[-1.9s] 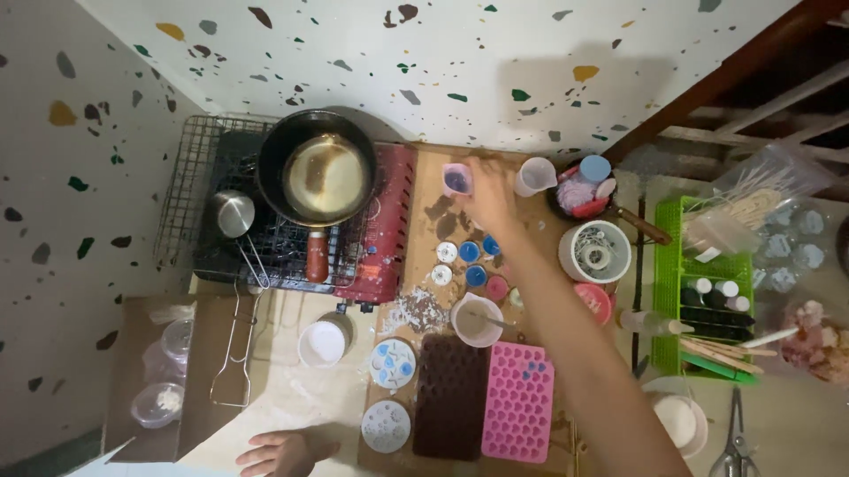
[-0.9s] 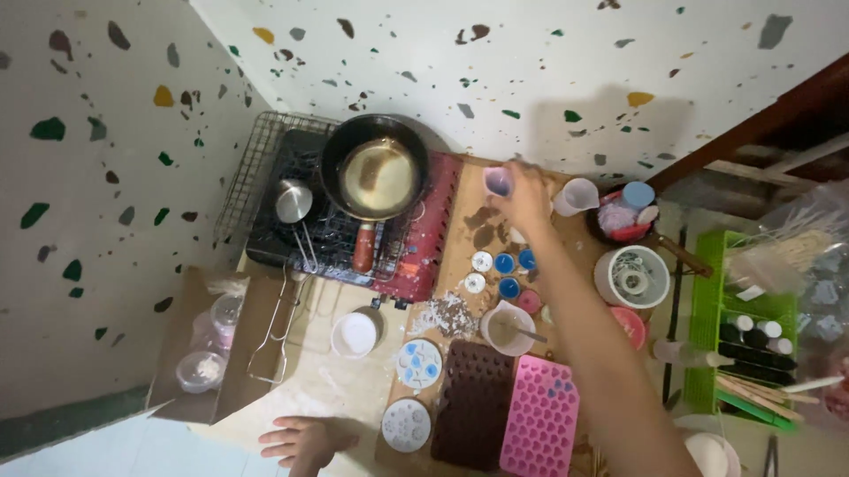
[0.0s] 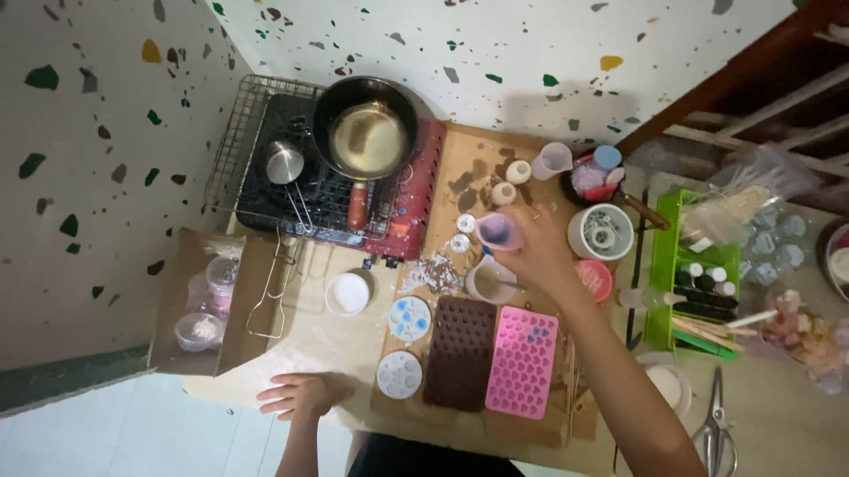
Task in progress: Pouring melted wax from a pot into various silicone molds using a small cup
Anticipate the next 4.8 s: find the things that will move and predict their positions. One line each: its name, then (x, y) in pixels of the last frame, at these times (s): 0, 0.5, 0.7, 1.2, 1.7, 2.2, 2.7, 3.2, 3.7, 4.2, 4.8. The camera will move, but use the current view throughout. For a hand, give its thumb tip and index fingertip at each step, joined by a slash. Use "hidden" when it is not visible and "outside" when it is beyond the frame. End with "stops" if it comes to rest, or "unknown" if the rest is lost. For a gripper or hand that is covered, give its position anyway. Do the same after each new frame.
small pink pouring cup: (499, 232) (488, 313) (478, 352) (448, 409) (477, 419) (616, 425) (588, 392) (581, 389) (579, 386) (580, 383) (567, 384)
left hand: (346, 389)/(270, 380) (348, 393)/(272, 384) (352, 391)/(273, 381) (354, 396)/(274, 383) (352, 392)/(274, 382) (361, 385)/(282, 372) stops
right hand: (488, 254)/(495, 218) (477, 323)/(500, 279) (473, 358)/(498, 313) (454, 400)/(482, 362) (480, 407)/(515, 369) (601, 416)/(652, 397) (577, 396)/(596, 366) (574, 395)/(585, 359) (573, 392)/(587, 358) (575, 389)/(591, 360) (559, 389)/(572, 351)

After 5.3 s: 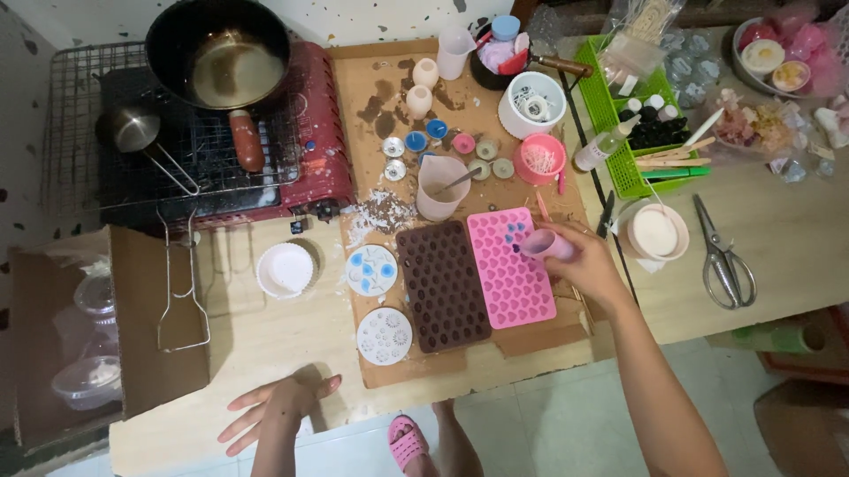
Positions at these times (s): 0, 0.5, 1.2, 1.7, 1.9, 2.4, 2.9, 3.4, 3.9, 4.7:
small pink pouring cup: (547, 245) (544, 243) (533, 245) (535, 245) (535, 244) (553, 248) (551, 271) (438, 273) (362, 268) (354, 272)
right hand: (544, 269)/(541, 224) (545, 268)/(539, 224) (534, 270)/(527, 228) (535, 270)/(529, 226) (538, 271)/(531, 224) (565, 267)/(560, 224) (560, 286)/(560, 236) (447, 295)/(439, 245) (369, 285)/(353, 254) (356, 292)/(338, 262)

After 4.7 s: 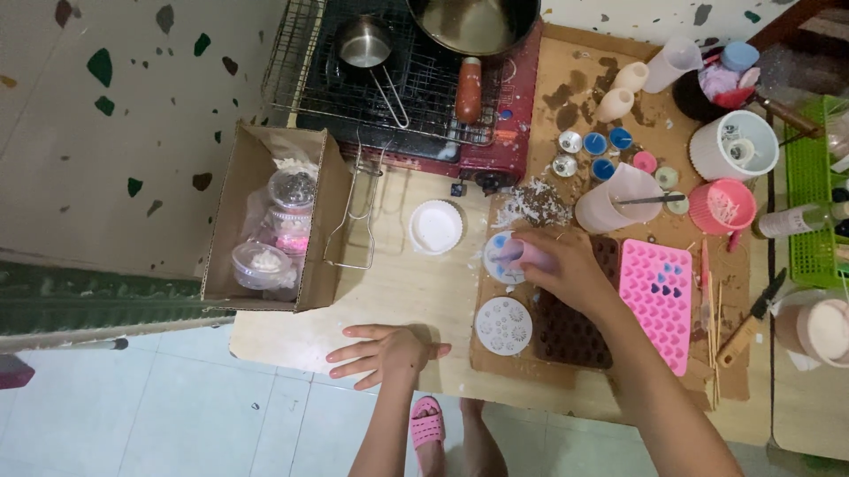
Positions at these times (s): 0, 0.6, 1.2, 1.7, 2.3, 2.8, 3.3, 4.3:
small pink pouring cup: (531, 256) (531, 251) (596, 243) (607, 259) (553, 266) (543, 267) (543, 267) (566, 245)
right hand: (525, 275)/(518, 239) (532, 270)/(523, 231) (604, 260)/(612, 214) (623, 281)/(632, 233) (550, 279)/(544, 247) (544, 281)/(532, 251) (542, 283)/(530, 249) (566, 259)/(559, 229)

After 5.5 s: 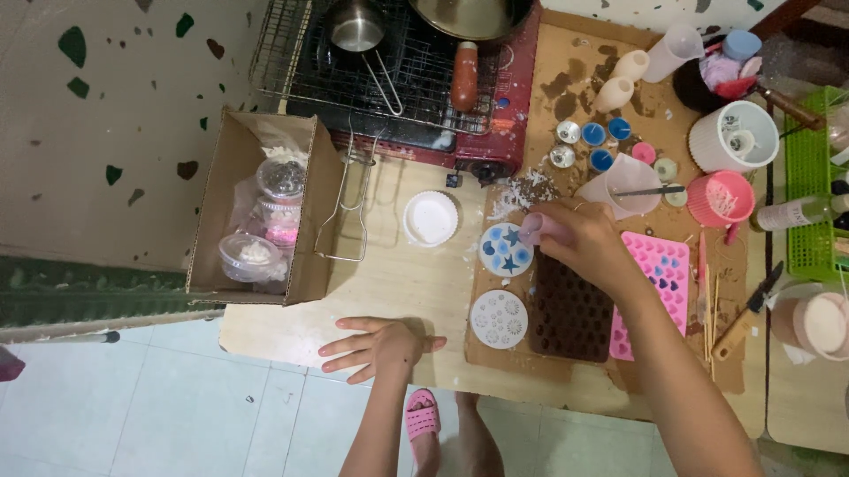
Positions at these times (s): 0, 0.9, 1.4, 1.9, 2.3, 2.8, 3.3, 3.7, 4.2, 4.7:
small pink pouring cup: (541, 229) (541, 229) (548, 229) (555, 242) (544, 232) (539, 231) (538, 228) (537, 224) (539, 220) (545, 233)
right hand: (545, 241)/(534, 215) (546, 241)/(532, 215) (552, 243)/(541, 212) (555, 256)/(545, 227) (544, 243)/(535, 214) (541, 241)/(528, 220) (540, 241)/(526, 217) (541, 240)/(527, 211) (543, 236)/(530, 208) (543, 251)/(534, 213)

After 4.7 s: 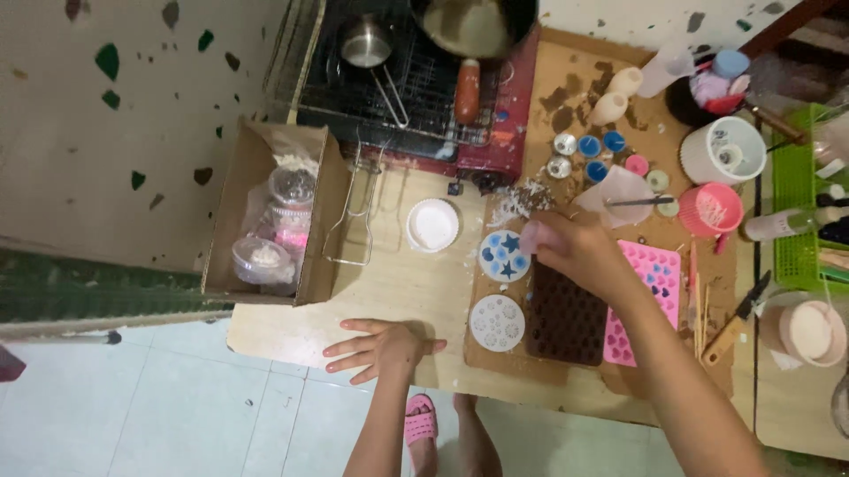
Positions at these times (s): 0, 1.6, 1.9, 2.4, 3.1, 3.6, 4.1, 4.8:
small pink pouring cup: (540, 237) (587, 50) stops
left hand: (435, 351)/(340, 327) (398, 345)/(343, 330) (379, 339)/(324, 323) (425, 335)/(340, 319) (425, 343)/(335, 323) (423, 337)/(326, 323) stops
right hand: (538, 255)/(529, 218) (701, 167)/(695, 153) (672, 181)/(667, 176) (628, 184)/(626, 169) (638, 193)/(637, 194) (619, 198)/(622, 199) (606, 201)/(610, 203) (621, 189)/(615, 190)

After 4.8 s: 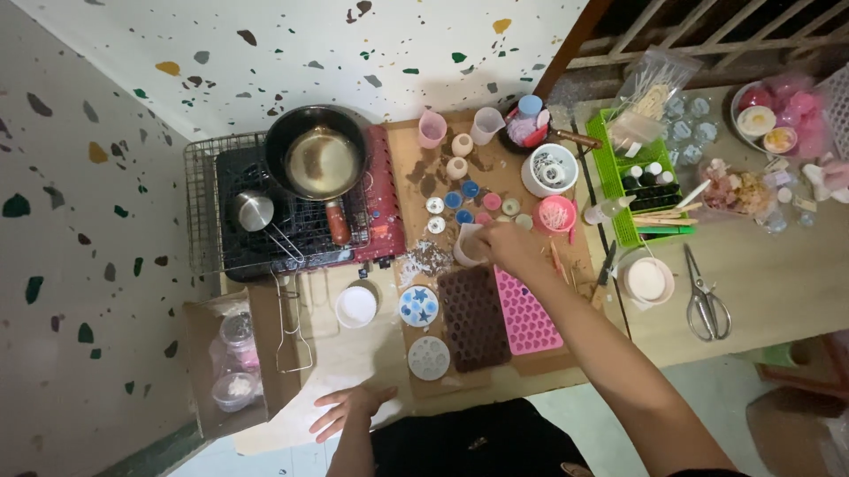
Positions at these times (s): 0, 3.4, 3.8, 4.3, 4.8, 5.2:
metal stirring spoon: hidden (494, 235) (491, 234) (488, 232) (484, 231) (522, 249)
right hand: (481, 246)/(481, 245) (504, 236)/(510, 233) (484, 245)/(484, 236) (493, 243)/(481, 232) (499, 239)/(492, 231) (529, 263)/(524, 249)

